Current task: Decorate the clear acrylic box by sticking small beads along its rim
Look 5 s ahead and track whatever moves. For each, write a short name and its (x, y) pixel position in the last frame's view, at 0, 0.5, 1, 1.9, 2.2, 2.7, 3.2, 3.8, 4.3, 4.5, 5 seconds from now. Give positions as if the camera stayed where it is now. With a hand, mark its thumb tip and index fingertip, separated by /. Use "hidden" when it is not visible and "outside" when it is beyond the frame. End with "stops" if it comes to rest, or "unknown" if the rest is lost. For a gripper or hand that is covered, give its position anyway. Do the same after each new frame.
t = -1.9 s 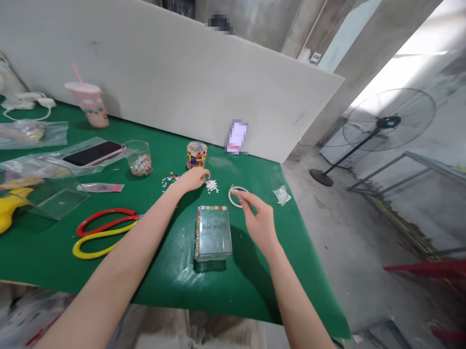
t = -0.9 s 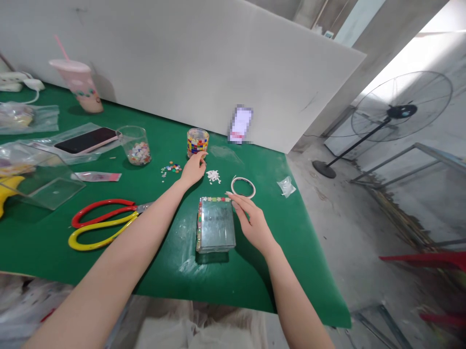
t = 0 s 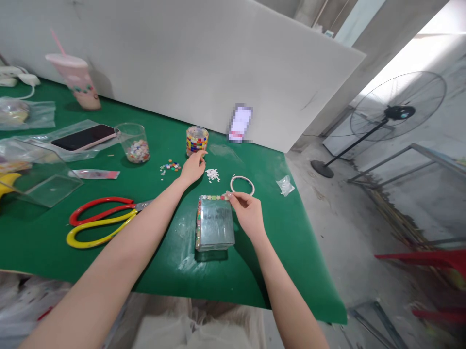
clear acrylic box with beaded rim: (215, 225) (215, 225) (216, 225) (224, 239) (225, 238) (228, 229) (224, 226) stops
thin white tape roll: (242, 186) (242, 186) (242, 186) (242, 186) (242, 186) (242, 186) (242, 186) (240, 195) (245, 193) (246, 194) (250, 193)
small pale bead: (226, 196) (228, 198) (228, 199) (244, 216) (244, 215) (244, 203) hidden hidden hidden hidden hidden
left hand: (210, 161)/(208, 155) (210, 161)/(208, 155) (210, 161)/(208, 156) (211, 162)/(208, 156) (211, 162)/(208, 156) (212, 159)/(211, 155) (213, 166)/(210, 160) (199, 161)/(195, 156) (166, 173)/(157, 169) (169, 175)/(162, 168) (164, 174)/(160, 168)
right hand: (226, 193)/(226, 197) (230, 191)/(226, 188) (227, 192)/(226, 189) (256, 205)/(248, 192) (252, 205)/(248, 193) (250, 195)/(247, 185) (247, 191)/(251, 186) (240, 198)/(245, 191) (234, 202)/(238, 194) (235, 202)/(238, 194) (237, 199)/(241, 193)

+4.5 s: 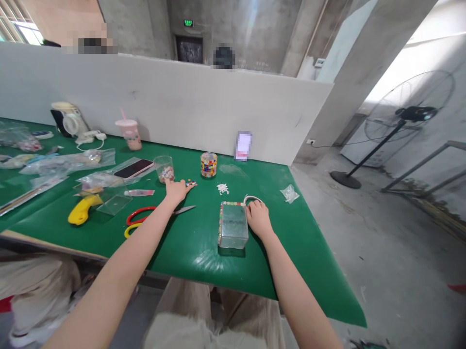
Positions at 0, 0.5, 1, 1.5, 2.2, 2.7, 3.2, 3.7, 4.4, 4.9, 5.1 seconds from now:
thin white tape roll: (252, 202) (255, 200) (253, 200) (254, 198) (252, 161) (255, 156) (256, 159) stops
left hand: (190, 189)/(185, 185) (186, 189)/(183, 185) (189, 189)/(186, 186) (193, 177)/(193, 177) (238, 134)/(235, 151) (237, 133)/(243, 149) (241, 140)/(247, 150) (239, 140)/(249, 153) (242, 147)/(241, 158) (238, 144)/(241, 153) (236, 144)/(240, 153)
right hand: (243, 209)/(245, 203) (244, 206)/(248, 200) (245, 204)/(248, 200) (249, 202)/(251, 200) (272, 161)/(266, 172) (275, 156)/(270, 168) (272, 157)/(271, 168) (276, 158)/(274, 170) (278, 159)/(274, 169) (278, 161)/(275, 170) (276, 164)/(273, 170)

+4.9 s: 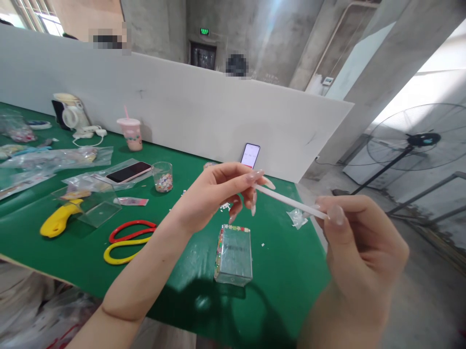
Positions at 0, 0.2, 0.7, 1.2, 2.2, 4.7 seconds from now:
thin white tape roll: (291, 203) (289, 202) (281, 201) (290, 205) (294, 203) (322, 212)
left hand: (264, 176)/(268, 190) (260, 174)/(266, 189) (253, 178)/(258, 193) (258, 167)/(265, 192) (270, 182)/(273, 195) (276, 194)/(274, 209)
right hand: (320, 208)/(313, 218) (316, 211)/(310, 218) (306, 216)/(305, 227) (321, 221)/(319, 225) (319, 212)/(318, 222) (350, 213)/(349, 219)

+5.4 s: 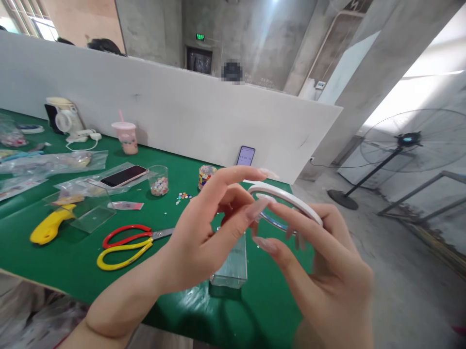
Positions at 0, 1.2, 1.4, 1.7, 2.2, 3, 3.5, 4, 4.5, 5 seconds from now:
thin white tape roll: (285, 207) (262, 204) (263, 205) (266, 208) (264, 209) (267, 208) (260, 209) (257, 199) stops
small pale lilac bead: hidden (284, 225) (274, 224) (268, 224) (262, 222) (269, 224) (280, 218) (257, 196) (248, 195) (253, 192)
left hand: (259, 207)/(273, 178) (259, 246)/(251, 266) (259, 237)/(252, 257) (261, 237)/(251, 249) (250, 233)/(243, 250) (251, 231)/(246, 253) (232, 223)/(225, 248) (212, 195)/(209, 194) (217, 187)/(213, 189) (260, 193)/(243, 201)
right hand: (267, 232)/(265, 206) (286, 216)/(269, 216) (276, 216)/(261, 217) (270, 216)/(258, 219) (263, 217)/(252, 217) (271, 219)/(259, 214) (278, 204)/(265, 213) (258, 193)/(250, 198) (250, 193)/(244, 201) (253, 192)/(249, 198)

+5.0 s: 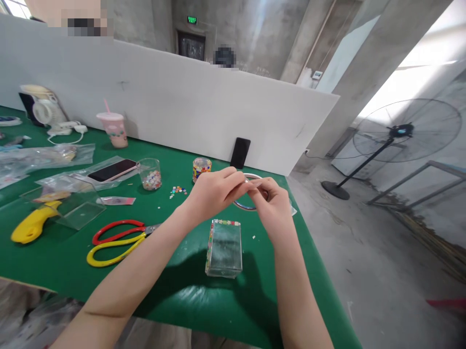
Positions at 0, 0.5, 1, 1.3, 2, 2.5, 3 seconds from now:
thin white tape roll: (247, 192) (251, 192) (247, 204) (266, 199) (275, 199) (274, 199) (246, 189)
small pale lilac bead: (246, 183) (233, 202) (223, 216) (218, 223) stops
left hand: (252, 184)/(235, 193) (256, 189)/(241, 186) (241, 201)/(227, 205) (221, 222)/(211, 228) (224, 226)/(206, 227) (220, 217)/(213, 229) (221, 228)/(203, 230)
right hand: (246, 184)/(242, 190) (248, 182)/(245, 192) (240, 197)/(234, 212) (262, 189)/(249, 196) (275, 190)/(262, 198) (275, 189)/(263, 198) (244, 192)/(240, 195)

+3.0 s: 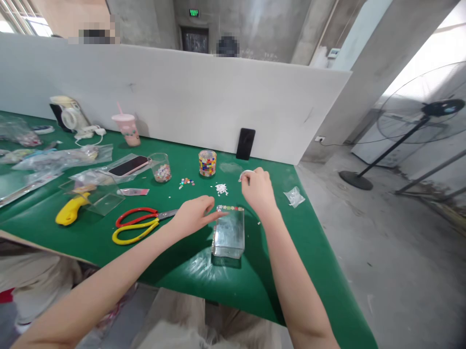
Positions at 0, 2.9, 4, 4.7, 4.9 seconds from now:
thin white tape roll: (247, 175) (235, 184) stops
left hand: (224, 211)/(207, 213) (225, 196)/(212, 205) (230, 207)/(228, 211) stops
right hand: (245, 178)/(241, 182) (228, 191)/(233, 186) (228, 191)/(233, 187) (227, 190)/(232, 185) (227, 187)/(231, 182)

